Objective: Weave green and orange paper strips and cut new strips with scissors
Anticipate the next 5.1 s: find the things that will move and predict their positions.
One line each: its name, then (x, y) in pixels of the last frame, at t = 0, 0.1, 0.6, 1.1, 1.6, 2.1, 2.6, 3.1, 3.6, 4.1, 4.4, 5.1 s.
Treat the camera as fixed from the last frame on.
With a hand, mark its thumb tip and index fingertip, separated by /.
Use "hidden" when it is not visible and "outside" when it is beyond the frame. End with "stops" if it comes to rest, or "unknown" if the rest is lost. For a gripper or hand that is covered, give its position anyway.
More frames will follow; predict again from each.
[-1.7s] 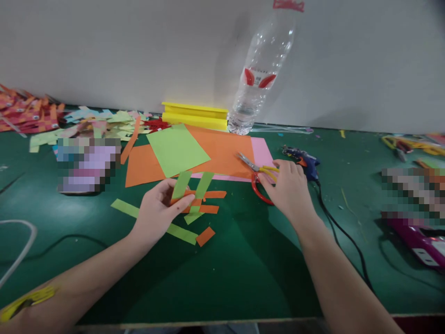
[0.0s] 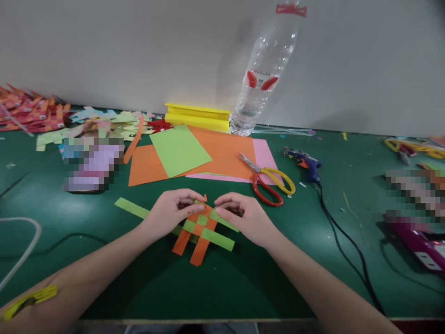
woven green and orange paper piece: (202, 223) (201, 224) (190, 211) (196, 214) (196, 220) (197, 218) (198, 220) (198, 222) (198, 223) (199, 221) stops
left hand: (204, 208)/(205, 205) (204, 209)/(206, 206) (194, 194)/(198, 191) (196, 197)/(200, 198) (198, 203)/(200, 206) (199, 201)/(199, 198) (200, 203)/(198, 203) (200, 204)/(199, 208) (200, 203)/(202, 200) (201, 208)/(200, 204) (200, 208)/(199, 210) (198, 214)/(198, 208)
right hand: (216, 211)/(215, 207) (213, 213)/(212, 206) (199, 196)/(197, 198) (203, 201)/(203, 205) (203, 205)/(203, 209) (203, 203)/(203, 205) (204, 204)/(203, 206) (204, 207)/(202, 210) (203, 209)/(202, 207) (205, 204)/(203, 207) stops

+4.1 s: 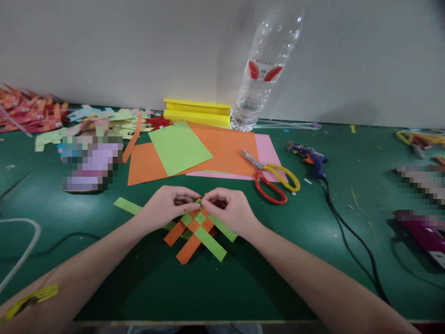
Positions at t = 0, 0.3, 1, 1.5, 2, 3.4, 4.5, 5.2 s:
woven green and orange paper piece: (200, 221) (200, 219) (200, 218) (203, 214) (203, 213) (201, 223) (201, 217) (202, 214)
left hand: (201, 207)/(201, 203) (201, 207)/(200, 209) (198, 214)/(199, 207) (198, 213)/(198, 212) (201, 215)/(201, 211) (200, 204)/(195, 214) (199, 211)/(181, 216) (201, 213)/(179, 211)
right hand: (206, 203)/(204, 206) (206, 203)/(204, 205) (206, 203)/(204, 206) (208, 198)/(207, 199) (209, 197)/(208, 198) (205, 206)/(204, 208) (203, 201)/(201, 204) (204, 199)/(205, 201)

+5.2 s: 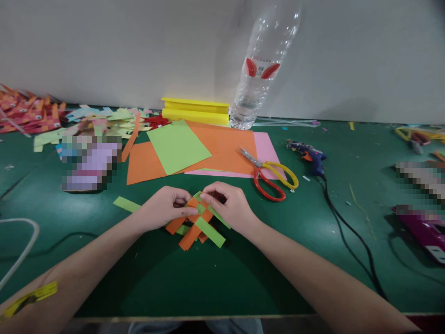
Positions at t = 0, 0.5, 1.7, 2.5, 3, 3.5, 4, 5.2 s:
woven green and orange paper piece: (200, 212) (202, 209) (199, 217) (201, 214) (202, 211) (206, 194) (206, 195) (205, 198)
left hand: (200, 211)/(177, 209) (200, 212)/(186, 216) (200, 204)/(180, 214) (200, 215)/(195, 218) (198, 212)/(192, 222) (192, 191)/(185, 201) (193, 195)/(189, 201) (190, 197)/(187, 206)
right hand: (203, 196)/(203, 199) (205, 193)/(206, 197) (202, 200)/(205, 204) (203, 196)/(206, 202) (205, 193)/(209, 198) (215, 179)/(214, 182) (217, 180)/(214, 182) (213, 184)/(213, 188)

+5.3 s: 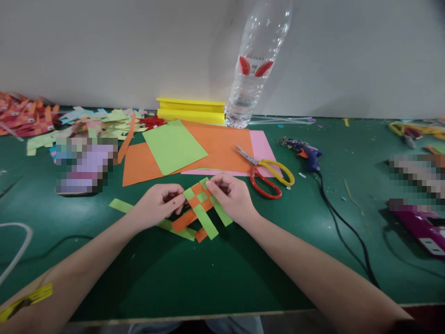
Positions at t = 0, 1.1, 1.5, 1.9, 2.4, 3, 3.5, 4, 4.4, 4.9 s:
woven green and orange paper piece: (201, 199) (197, 208) (199, 206) (199, 204) (194, 205) (193, 215) stops
long green paper strip: (152, 219) (152, 219) (152, 219) (152, 219) (154, 223) (160, 235) (163, 241) (162, 240) (162, 242) (164, 245)
left hand: (186, 198)/(180, 210) (196, 202)/(193, 206) (194, 203)/(192, 205) (193, 199)/(197, 198) (192, 193)/(193, 184) (194, 200)/(194, 195) (195, 202)/(195, 200) (193, 199)/(194, 200) (194, 201)/(194, 204) (193, 197)/(190, 199)
right hand: (209, 185)/(209, 189) (201, 192)/(204, 197) (203, 190)/(206, 194) (205, 187)/(205, 191) (200, 196)/(204, 202) (198, 204)/(204, 209) (197, 208)/(203, 212) (197, 208)/(202, 211) (196, 208)/(198, 206) (197, 204)/(199, 204)

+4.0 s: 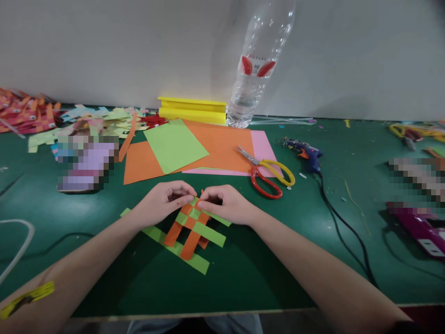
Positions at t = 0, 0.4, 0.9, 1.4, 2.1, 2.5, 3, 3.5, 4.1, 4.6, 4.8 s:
woven green and orange paper piece: (194, 217) (194, 219) (195, 216) (195, 217) (196, 216) (196, 216) (199, 215) (201, 209) (207, 194) (208, 193) (209, 188)
left hand: (194, 198)/(195, 199) (195, 200)/(195, 203) (194, 196)/(191, 198) (194, 196)/(192, 199) (195, 202)/(193, 208) (195, 204)/(190, 213) (194, 211)/(191, 212) (195, 212)/(194, 209) (193, 199)/(189, 207) (194, 197)/(191, 208) (189, 187)/(189, 196)
right hand: (199, 207)/(203, 210) (198, 207)/(199, 205) (199, 203)/(200, 203) (198, 202)/(197, 200) (199, 200)/(200, 200) (198, 199)/(200, 200) (201, 198)/(203, 198) (204, 192)/(206, 193) (214, 177)/(216, 178) (214, 177)/(215, 178) (218, 172)/(218, 175)

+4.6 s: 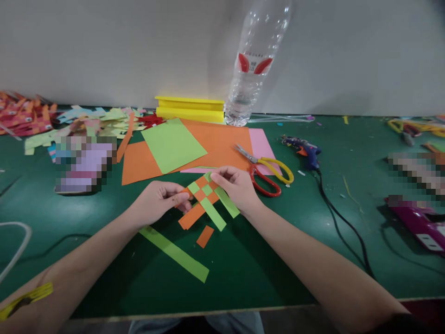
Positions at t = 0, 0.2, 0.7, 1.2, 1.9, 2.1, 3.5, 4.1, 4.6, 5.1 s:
woven green and orange paper piece: (206, 192) (207, 187) (206, 186) (208, 186) (209, 185) (202, 194) (192, 211) (192, 213) (193, 214) (195, 209)
left hand: (192, 196)/(189, 208) (187, 186)/(187, 196) (196, 205)/(190, 216) (196, 207)/(190, 219) (180, 179)/(186, 185) (191, 190)/(191, 185) (195, 198)/(198, 191) (194, 194)/(197, 195) (193, 196)/(189, 207) (193, 196)/(191, 203)
right hand: (212, 175)/(213, 176) (215, 171)/(216, 174) (216, 171)/(217, 174) (218, 170)/(219, 173) (219, 169)/(220, 172) (210, 179)/(211, 180) (198, 199)/(200, 202) (199, 199)/(203, 203) (198, 200)/(201, 201) (197, 197)/(202, 197)

